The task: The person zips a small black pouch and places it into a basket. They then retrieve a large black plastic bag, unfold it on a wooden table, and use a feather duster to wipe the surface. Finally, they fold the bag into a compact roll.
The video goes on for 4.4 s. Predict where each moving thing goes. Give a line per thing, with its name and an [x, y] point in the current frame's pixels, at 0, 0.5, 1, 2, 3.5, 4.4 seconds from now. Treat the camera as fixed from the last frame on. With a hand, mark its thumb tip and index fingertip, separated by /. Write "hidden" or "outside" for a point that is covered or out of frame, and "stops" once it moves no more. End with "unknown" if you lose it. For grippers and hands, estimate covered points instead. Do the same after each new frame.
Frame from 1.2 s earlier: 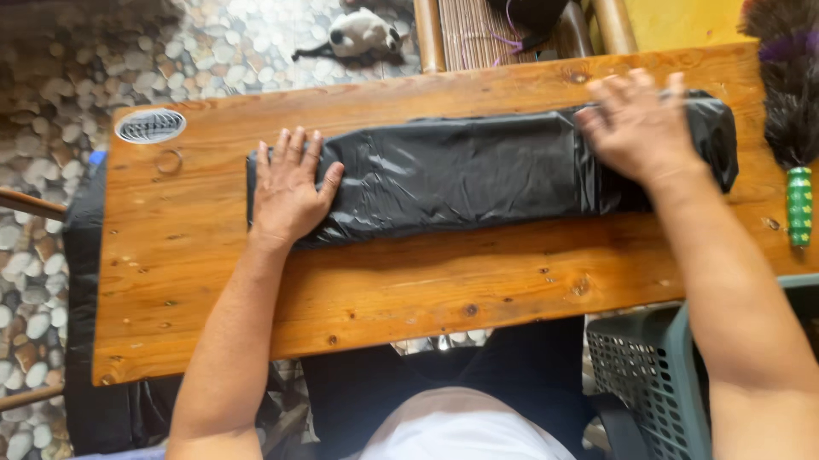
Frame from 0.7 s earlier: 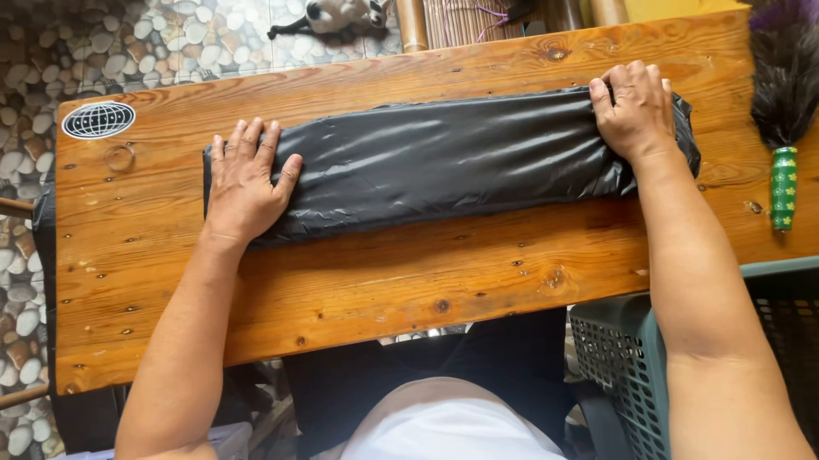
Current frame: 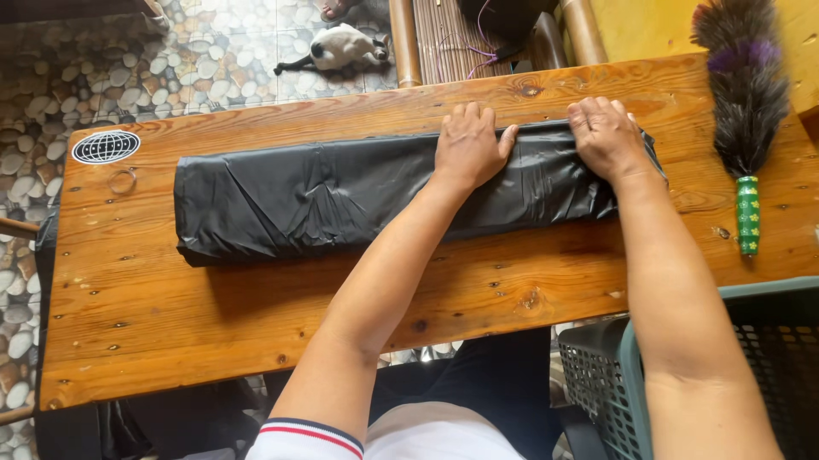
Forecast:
folded black plastic bag: [404, 184] [402, 188] [406, 193] [410, 194] [432, 183] [434, 187]
left hand: [518, 130]/[488, 127] [506, 125]/[487, 133] [544, 125]/[525, 121] [562, 155]/[547, 120] [273, 196]/[251, 160] [269, 199]/[246, 164]
right hand: [571, 108]/[579, 118] [572, 113]/[582, 118] [566, 114]/[576, 120] [557, 147]/[563, 119] [616, 80]/[616, 75] [292, 207]/[298, 172]

